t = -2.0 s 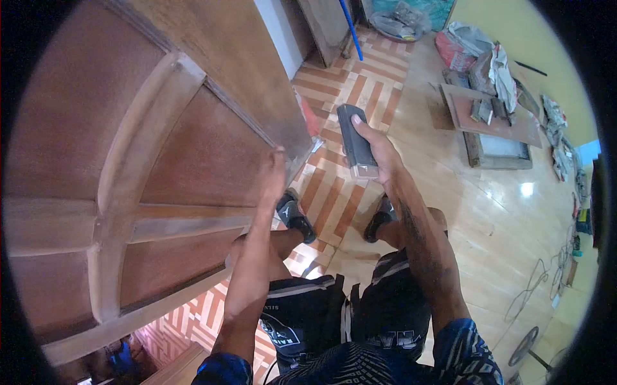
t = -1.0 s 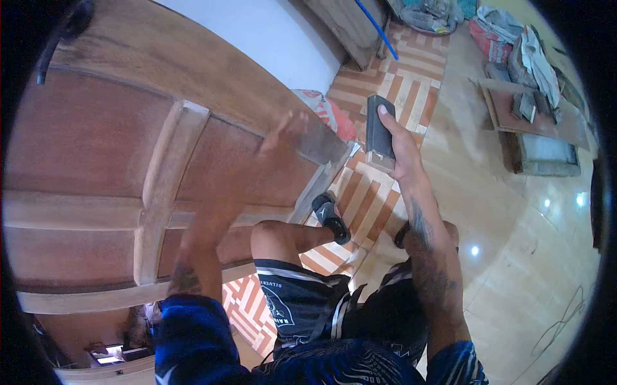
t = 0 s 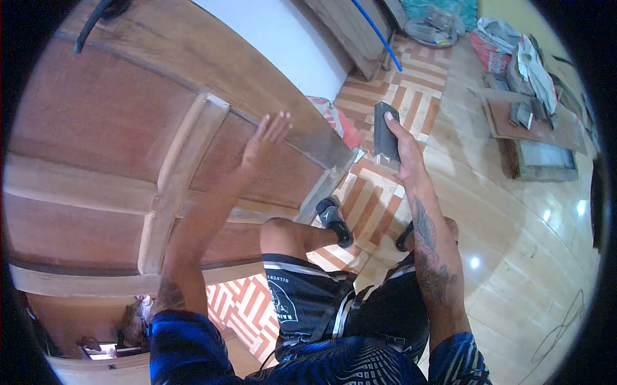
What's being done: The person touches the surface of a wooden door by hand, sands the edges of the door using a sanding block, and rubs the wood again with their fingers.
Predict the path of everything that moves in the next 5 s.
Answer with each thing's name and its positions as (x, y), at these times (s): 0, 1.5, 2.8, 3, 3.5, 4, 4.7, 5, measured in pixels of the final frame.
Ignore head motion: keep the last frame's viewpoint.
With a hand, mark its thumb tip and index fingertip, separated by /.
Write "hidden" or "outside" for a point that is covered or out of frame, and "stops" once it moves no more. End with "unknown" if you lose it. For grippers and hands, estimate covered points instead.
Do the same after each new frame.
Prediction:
dark gray sanding block: (387, 136) (371, 139) (371, 137) (370, 139) (374, 137) (374, 138) (369, 138) (366, 140)
left hand: (280, 144)/(290, 123) (244, 137)/(239, 107) (232, 120)/(222, 85) (201, 78)/(186, 45) (211, 87)/(206, 51) (203, 97)/(189, 62) (324, 150)/(309, 123) (362, 154)/(348, 122)
right hand: (389, 114)/(377, 124) (370, 117)/(360, 128) (372, 115)/(361, 127) (370, 115)/(361, 129) (374, 114)/(364, 127) (374, 114)/(362, 125) (371, 114)/(355, 126) (368, 114)/(353, 125)

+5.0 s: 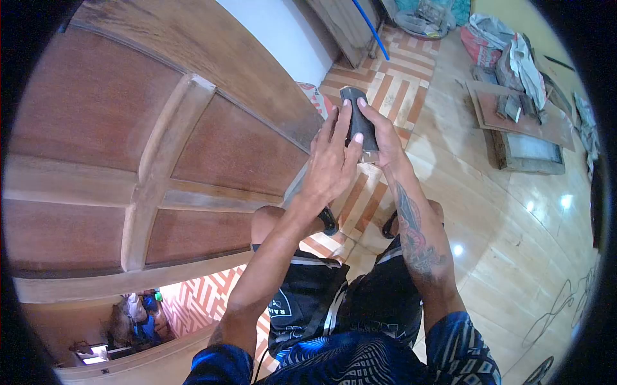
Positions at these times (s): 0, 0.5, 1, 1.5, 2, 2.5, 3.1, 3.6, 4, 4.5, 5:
dark gray sanding block: (360, 124) (359, 127) (354, 127) (341, 131) (347, 129) (356, 124) (356, 122) (359, 122) stops
left hand: (357, 138)/(343, 104) (353, 140)/(339, 107) (343, 137)/(330, 108) (331, 146)/(320, 119) (246, 102)/(236, 65) (243, 128)/(252, 96) (237, 127)/(241, 93) (251, 133)/(260, 106) (238, 123)/(238, 91) (216, 103)/(212, 64) (249, 128)/(259, 102)
right hand: (364, 98)/(347, 109) (367, 98)/(345, 106) (366, 101)/(343, 104) (353, 110)/(334, 113) (355, 107)/(336, 114) (366, 104)/(346, 109) (366, 102)/(346, 108) (369, 102)/(349, 106) stops

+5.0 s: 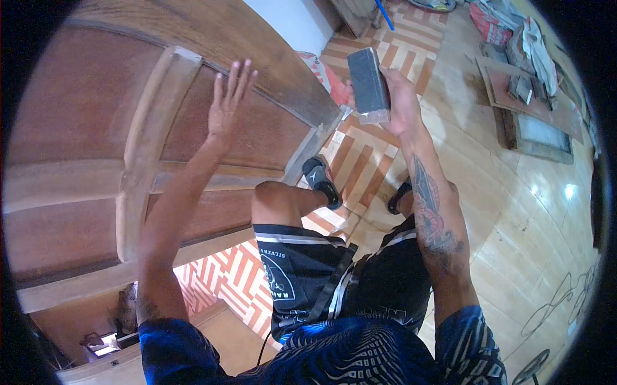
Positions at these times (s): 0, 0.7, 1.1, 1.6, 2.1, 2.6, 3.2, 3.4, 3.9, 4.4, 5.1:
dark gray sanding block: (368, 86) (377, 81) (373, 79) (373, 83) (331, 89) (166, 29) (207, 39) hidden hidden hidden (214, 43)
left hand: (244, 100)/(253, 70) (295, 120)/(305, 100) unknown
right hand: (382, 68)/(358, 70) (392, 62)/(366, 64) (388, 61)/(363, 62) (385, 65)/(362, 67) (329, 92)/(342, 70) (162, 36)/(154, 6) (211, 53)/(208, 30) (185, 44)/(179, 23) (172, 25)/outside (191, 41)/(177, 26) (215, 54)/(211, 32)

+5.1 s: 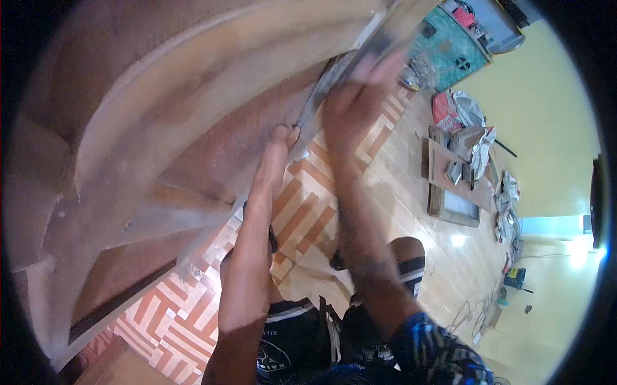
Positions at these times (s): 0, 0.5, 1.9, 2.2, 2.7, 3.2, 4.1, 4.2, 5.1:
dark gray sanding block: (384, 53) (388, 43) (342, 94) (321, 116) hidden hidden hidden hidden (355, 84)
left hand: (284, 125)/(295, 128) (282, 126)/(296, 129) (290, 151)/(286, 146) (288, 145)/(293, 137) (297, 142)/(294, 142) (282, 129)/(291, 129) (294, 136)/(321, 127) (295, 136)/(322, 126) (298, 141)/(320, 134)
right hand: (362, 60)/(401, 42) (363, 62)/(387, 42) (351, 86)/(362, 76) (324, 117)/(328, 114) (351, 94)/(367, 76) (365, 62)/(404, 42) (387, 61)/(398, 49) (432, 13)/(441, 4) (353, 88)/(356, 81)

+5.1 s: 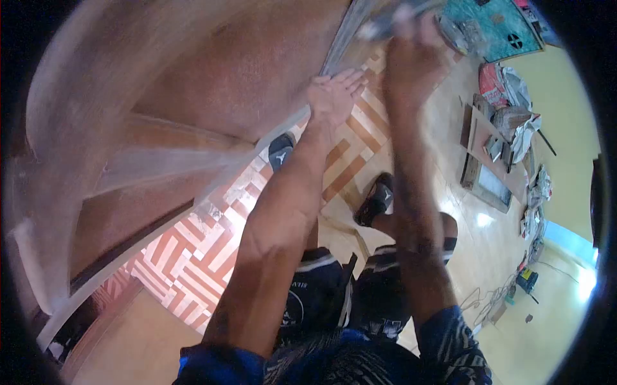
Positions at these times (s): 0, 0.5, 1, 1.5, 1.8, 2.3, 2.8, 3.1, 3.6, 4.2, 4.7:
dark gray sanding block: (397, 18) (386, 32) (369, 50) (369, 47) hidden hidden hidden (366, 47) (364, 50) (377, 39) (364, 50)
left hand: (330, 79)/(356, 75) (346, 96)/(355, 77) (345, 95)/(351, 78) (345, 93)/(352, 77) (346, 93)/(352, 77) (348, 90)/(353, 76) stops
right hand: (396, 22)/(399, 16) (386, 32)/(388, 36) (365, 51)/(370, 45) (370, 49)/(376, 44) unknown

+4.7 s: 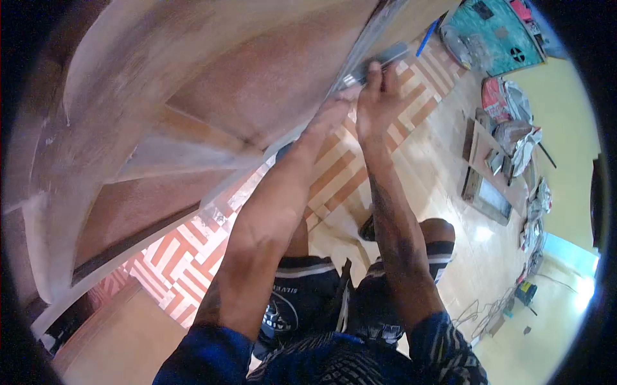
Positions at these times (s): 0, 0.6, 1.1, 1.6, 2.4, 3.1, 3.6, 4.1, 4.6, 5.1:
dark gray sanding block: (376, 65) (401, 41) (386, 56) (379, 60) (412, 105) (431, 138) (441, 144) (450, 151) (454, 152) (465, 154)
left hand: (355, 99)/(361, 90) (360, 97)/(365, 86) (353, 100)/(362, 85) (357, 105)/(370, 86) (356, 102)/(360, 89) (352, 107)/(361, 88) (386, 101)/(395, 77) (457, 145)/(471, 126) (476, 159)/(484, 143) (479, 157)/(468, 132)
right hand: (382, 65)/(390, 59) (393, 44)/(403, 42) (384, 56)/(393, 56) (380, 60)/(385, 57) unknown

